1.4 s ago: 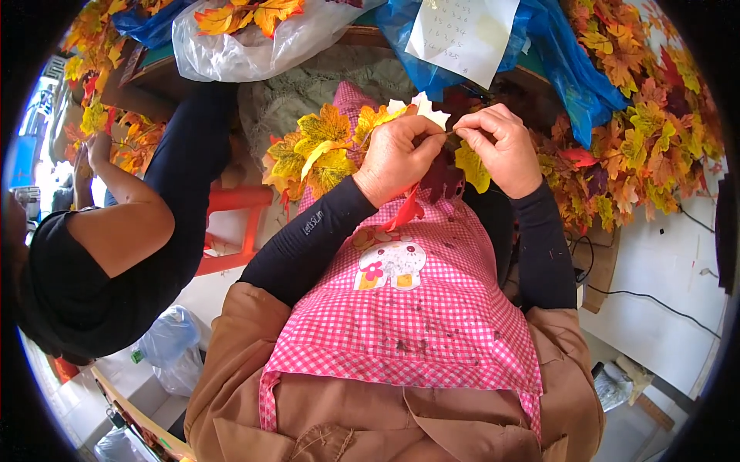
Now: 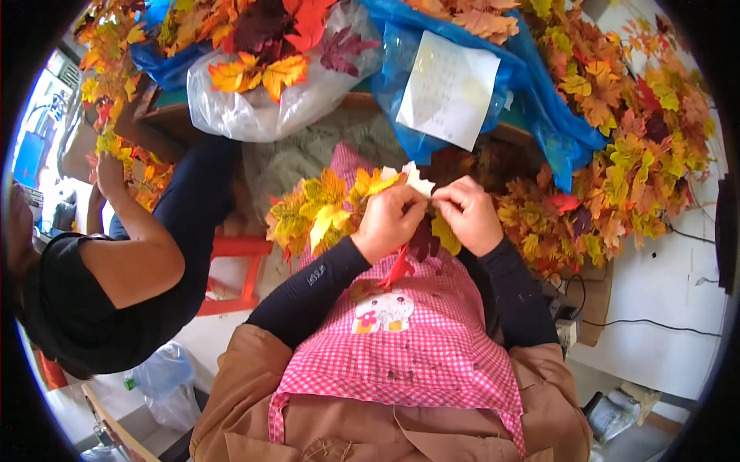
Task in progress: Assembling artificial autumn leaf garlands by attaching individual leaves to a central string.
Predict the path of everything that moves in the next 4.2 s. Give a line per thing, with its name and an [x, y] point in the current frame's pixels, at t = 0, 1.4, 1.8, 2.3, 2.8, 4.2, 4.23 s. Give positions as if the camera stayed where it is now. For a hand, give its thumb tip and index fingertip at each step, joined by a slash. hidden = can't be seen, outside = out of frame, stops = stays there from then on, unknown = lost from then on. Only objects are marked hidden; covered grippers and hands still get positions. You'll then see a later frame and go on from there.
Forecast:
autumn leaf garland: [353, 210] [350, 216] [356, 210] [362, 208] [381, 196] [360, 216] [356, 214]
yellow-green leaf sprig: [445, 233] [427, 245] [439, 193] [441, 172] [452, 170] [407, 251] [405, 248]
left hand: [421, 203]/[421, 202] [410, 222]/[411, 219] [405, 190]/[408, 196] [390, 181]/[405, 166] [335, 154]/[347, 142] [418, 230]/[430, 206] [418, 222]/[430, 194]
right hand: [439, 201]/[439, 198] [423, 217]/[421, 212] [467, 165]/[443, 166] [470, 171]/[449, 172] [478, 166]/[465, 171] [468, 197]/[453, 184] [468, 194]/[455, 179]

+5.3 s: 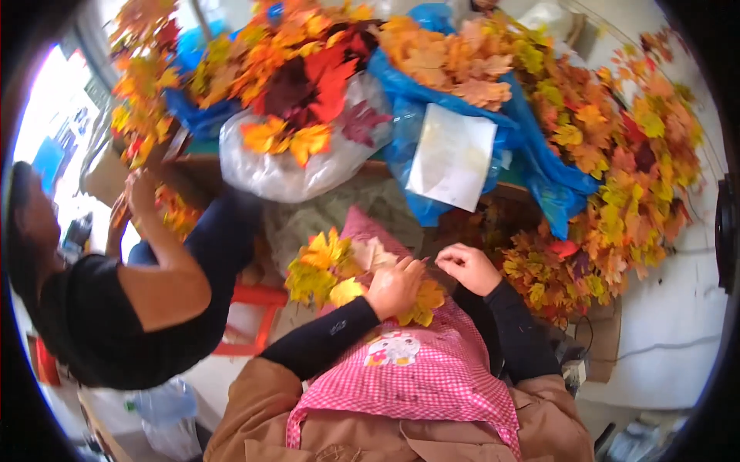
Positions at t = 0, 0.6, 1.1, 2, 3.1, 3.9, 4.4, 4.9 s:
yellow-green leaf sprig: [423, 303] [409, 306] [408, 303] hidden [430, 290] [427, 298] [426, 305] [424, 303]
salmon-orange leaf sprig: hidden hidden [560, 131] [450, 309] [455, 273] [442, 273] [437, 282] [438, 284]
left hand: [420, 277]/[419, 273] [410, 279]/[409, 277] [408, 277]/[407, 275] [433, 296]/[440, 286] [427, 256]/[429, 250] [427, 260]/[429, 255] [427, 267]/[426, 264] [421, 267]/[423, 265]
right hand: [443, 260]/[442, 258] [558, 148]/[555, 150] [565, 116]/[561, 116] [447, 289]/[449, 284] [459, 247]/[454, 241] [446, 249]/[443, 244] [440, 259]/[436, 255] [437, 259]/[433, 256]

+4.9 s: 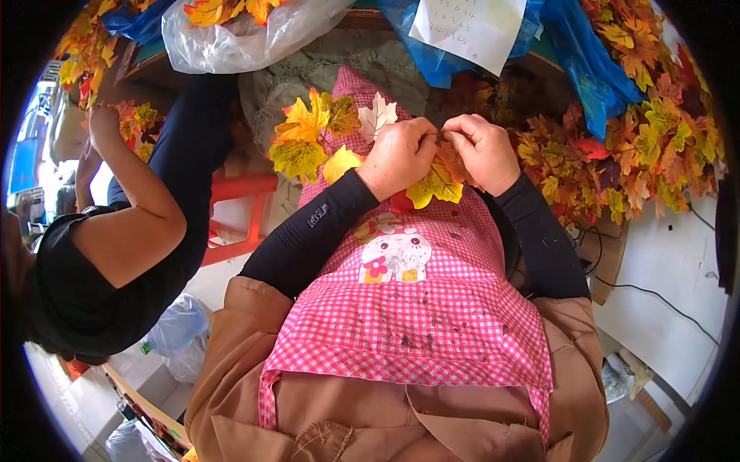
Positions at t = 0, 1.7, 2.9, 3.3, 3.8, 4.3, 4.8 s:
salmon-orange leaf sprig: [452, 162] [452, 145] [439, 159] [438, 162] hidden hidden hidden
pale peach leaf sprig: hidden hidden outside outside [460, 139] [464, 177] [467, 182]
left hand: [432, 138]/[434, 137] [443, 134]/[444, 130] [426, 161]/[430, 152] [427, 166]/[428, 156] [438, 167]/[446, 157] [436, 174]/[446, 164] [444, 182]/[448, 173]
right hand: [452, 131]/[448, 127] [476, 151]/[477, 147] outside unknown

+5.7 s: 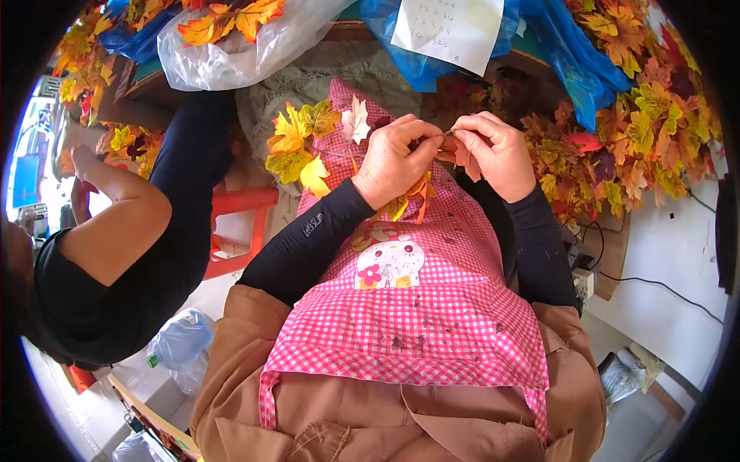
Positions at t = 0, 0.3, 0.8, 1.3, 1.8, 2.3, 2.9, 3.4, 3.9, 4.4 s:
pale peach leaf sprig: [462, 156] [462, 157] [463, 158] [462, 159] [461, 159] [461, 160] [448, 181] [443, 182] [443, 177] [434, 154]
left hand: [435, 141]/[437, 136] [435, 141]/[436, 137] [434, 140]/[434, 137] [433, 142]/[436, 141] [437, 141]/[439, 142] [434, 143]/[437, 144] [430, 164]/[430, 158] unknown
right hand: [463, 132]/[458, 130] [461, 131]/[456, 130] [461, 134]/[455, 130] [459, 137]/[453, 133] [460, 132]/[454, 131] [459, 137]/[453, 133] [453, 158]/[446, 148] [449, 159]/[441, 150] [441, 154]/[434, 147] [439, 150]/[435, 134]

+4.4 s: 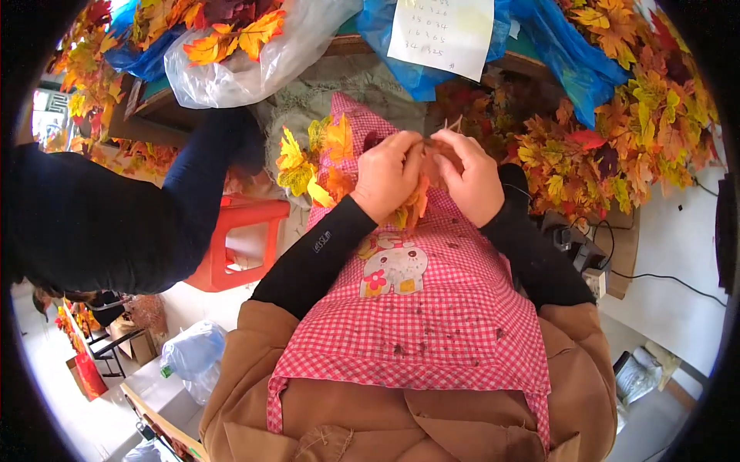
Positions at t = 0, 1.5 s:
pale peach leaf sprig: [437, 164] [425, 199]
left hand: [417, 149]/[419, 140] [434, 164]/[438, 158]
right hand: [442, 160]/[436, 144] [449, 166]/[450, 154]

